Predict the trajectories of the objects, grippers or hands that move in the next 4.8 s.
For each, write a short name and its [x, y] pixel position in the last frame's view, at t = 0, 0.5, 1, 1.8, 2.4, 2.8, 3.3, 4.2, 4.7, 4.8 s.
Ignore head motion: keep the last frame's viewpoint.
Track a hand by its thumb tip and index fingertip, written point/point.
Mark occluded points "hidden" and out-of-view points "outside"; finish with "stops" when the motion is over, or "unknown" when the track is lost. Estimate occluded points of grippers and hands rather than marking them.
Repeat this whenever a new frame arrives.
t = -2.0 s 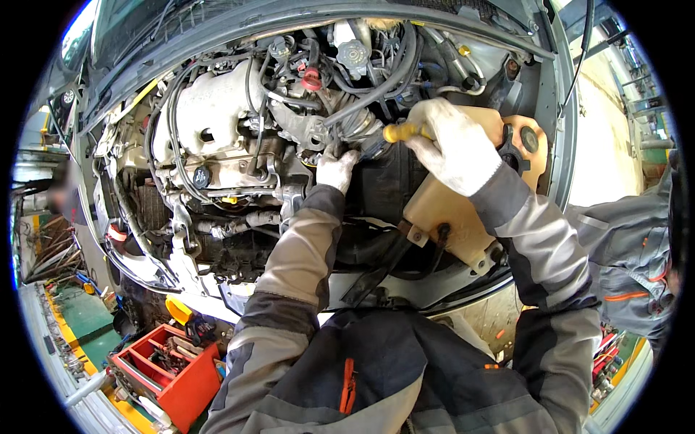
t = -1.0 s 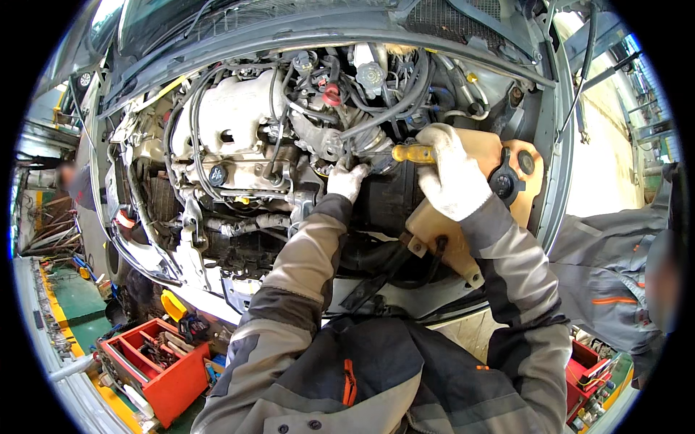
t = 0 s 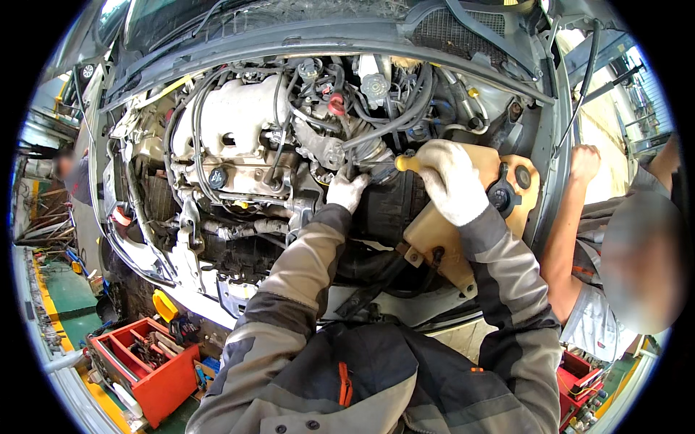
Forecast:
yellow-handled screwdriver: [405, 164] [408, 162] [409, 161] [412, 162] [480, 48] [481, 62] stops
left hand: [366, 177]/[359, 164] [366, 177]/[358, 166] [366, 177]/[359, 166] [364, 175]/[355, 163] [348, 175]/[345, 171] [364, 170]/[349, 169] [362, 163]/[363, 159] [364, 182]/[361, 181] [343, 181]/[345, 173] [354, 179]/[356, 174]
right hand: [426, 171]/[424, 151] [426, 164]/[430, 146] [430, 167]/[429, 145] [438, 173]/[438, 147] [514, 47]/[508, 57] [396, 163]/[399, 155] [365, 163]/[373, 151] [358, 158]/[368, 148] [358, 166]/[362, 152] [369, 165]/[375, 148]

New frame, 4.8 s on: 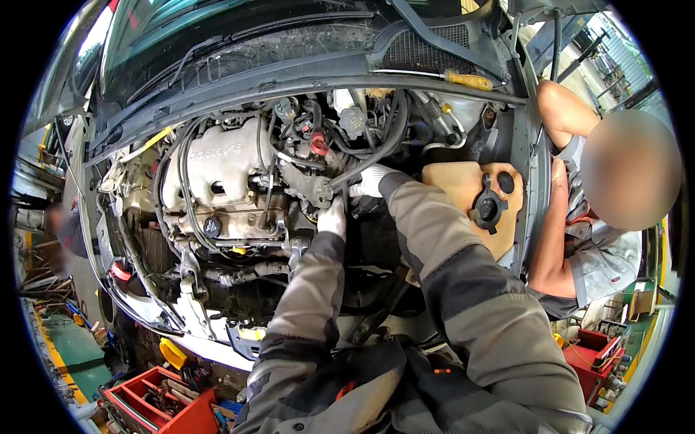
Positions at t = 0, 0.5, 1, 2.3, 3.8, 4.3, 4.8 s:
left hand: [338, 211]/[339, 204] [330, 195]/[324, 193] [334, 192]/[331, 191] [334, 200]/[344, 191] [342, 201]/[340, 194] stops
right hand: [351, 194]/[353, 176] [338, 191]/[342, 173] [344, 186]/[352, 177] [352, 166]/[352, 180] [346, 193]/[352, 176] stops

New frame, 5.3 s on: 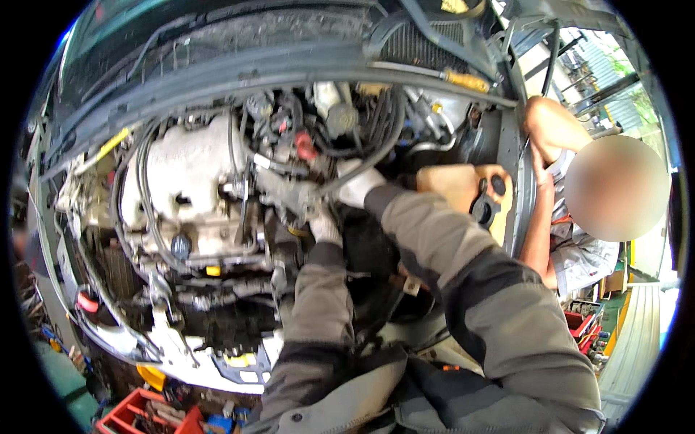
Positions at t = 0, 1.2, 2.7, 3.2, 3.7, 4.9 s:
black air filter box cover: [366, 241] [366, 248] [356, 246] [349, 246] [357, 242] [352, 237]
left hand: [331, 201]/[327, 195] [362, 255]/[371, 220] [360, 280]/[379, 253] [350, 287]/[370, 258] [374, 272]/[374, 254] [349, 234]/[348, 203]
right hand: [333, 194]/[341, 183] [361, 201]/[356, 187] [361, 202]/[360, 196] [362, 200]/[365, 191] [378, 186]/[372, 187] [365, 191]/[363, 190]

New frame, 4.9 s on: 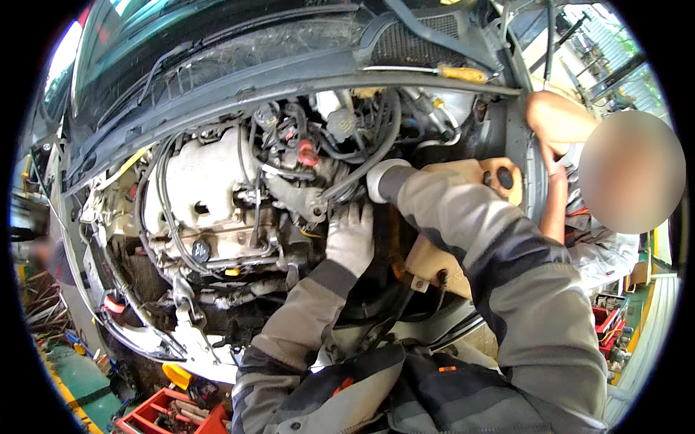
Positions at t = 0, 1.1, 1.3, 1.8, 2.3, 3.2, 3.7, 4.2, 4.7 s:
yellow-handled screwdriver: [445, 72] [452, 219] [408, 202] [400, 210] [392, 217] [387, 227] [383, 238] [357, 245] [412, 221]
ribbed air intake hose: [339, 178] [342, 172] [344, 170] [350, 170] [341, 175] [343, 168] [349, 171] [324, 170] [342, 175]
left hand: [365, 234]/[363, 203] [347, 194]/[330, 195] [349, 190]/[335, 194] [355, 192]/[331, 188] [346, 189]/[321, 189] [341, 181]/[335, 183] [344, 195]/[341, 198] [323, 193]/[321, 189] [339, 189]/[337, 188]
right hand: [381, 192]/[380, 190] [470, 226]/[462, 209] [420, 214]/[419, 203] [397, 180]/[406, 173] [394, 238]/[400, 231] [390, 236]/[396, 232] [387, 257]/[394, 241] [361, 273]/[371, 238] [422, 238]/[424, 220]

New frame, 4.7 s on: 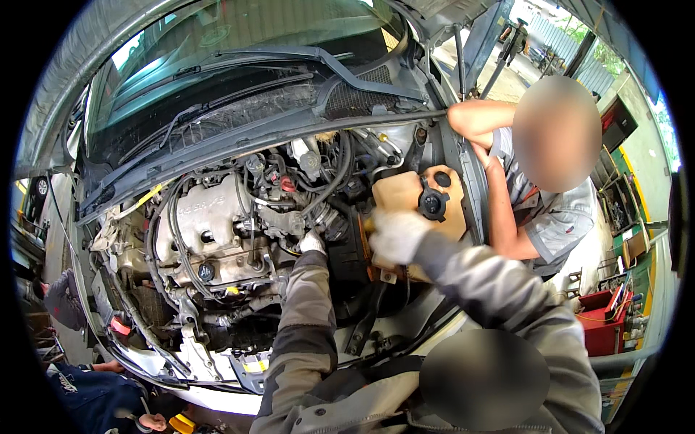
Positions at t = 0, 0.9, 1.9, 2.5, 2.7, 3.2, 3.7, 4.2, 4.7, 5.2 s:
yellow-handled screwdriver: [370, 225] [386, 101] stops
ribbed air intake hose: [321, 214] [317, 216] [315, 207] [316, 202] [314, 199] [315, 200] [317, 201] [317, 200] [311, 195] [312, 203]
black air filter box cover: [346, 258] [346, 258] [346, 258] [346, 258] [362, 251] [366, 255] [365, 254] [369, 259] [360, 251] [353, 256]
left hand: [320, 227]/[319, 227] [323, 236]/[321, 236] [327, 234]/[328, 235] [355, 251]/[344, 232] [335, 235]/[328, 230] [341, 230]/[339, 228] [340, 223]/[337, 225] [341, 232]/[339, 231] [341, 230]/[337, 226] [373, 269]/[367, 246]
right hand: [380, 235]/[381, 224] [364, 170]/[366, 164] [317, 222]/[325, 214] [320, 214]/[326, 211] [317, 215]/[325, 213] [315, 212]/[326, 209] [322, 219]/[321, 216] [318, 217]/[322, 210] [311, 216]/[320, 209] [313, 214]/[325, 206]

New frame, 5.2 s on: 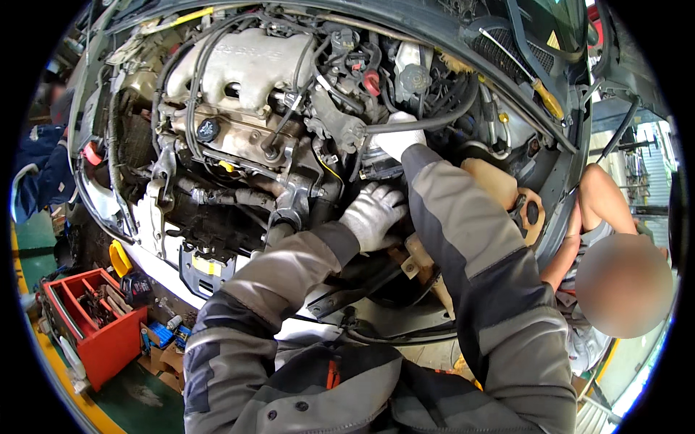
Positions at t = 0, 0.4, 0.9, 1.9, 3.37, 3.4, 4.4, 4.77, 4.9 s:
black air filter box cover: [383, 208] [379, 205] [380, 203] [382, 206] [378, 208] [377, 209] [370, 198] stops
left hand: [395, 239]/[405, 209] [388, 243]/[400, 224] [382, 241]/[395, 225] [393, 211]/[399, 185] [398, 167]/[400, 162] [398, 167]/[400, 162] [397, 172]/[417, 153] [394, 177]/[411, 157] [392, 176]/[407, 158]
right hand: [370, 133]/[387, 134] [373, 142]/[393, 136] [415, 158]/[429, 152] [406, 160]/[413, 164] [397, 194]/[399, 200] [397, 194]/[398, 199] [395, 196]/[402, 201] [391, 202]/[399, 207] [390, 201]/[398, 208]

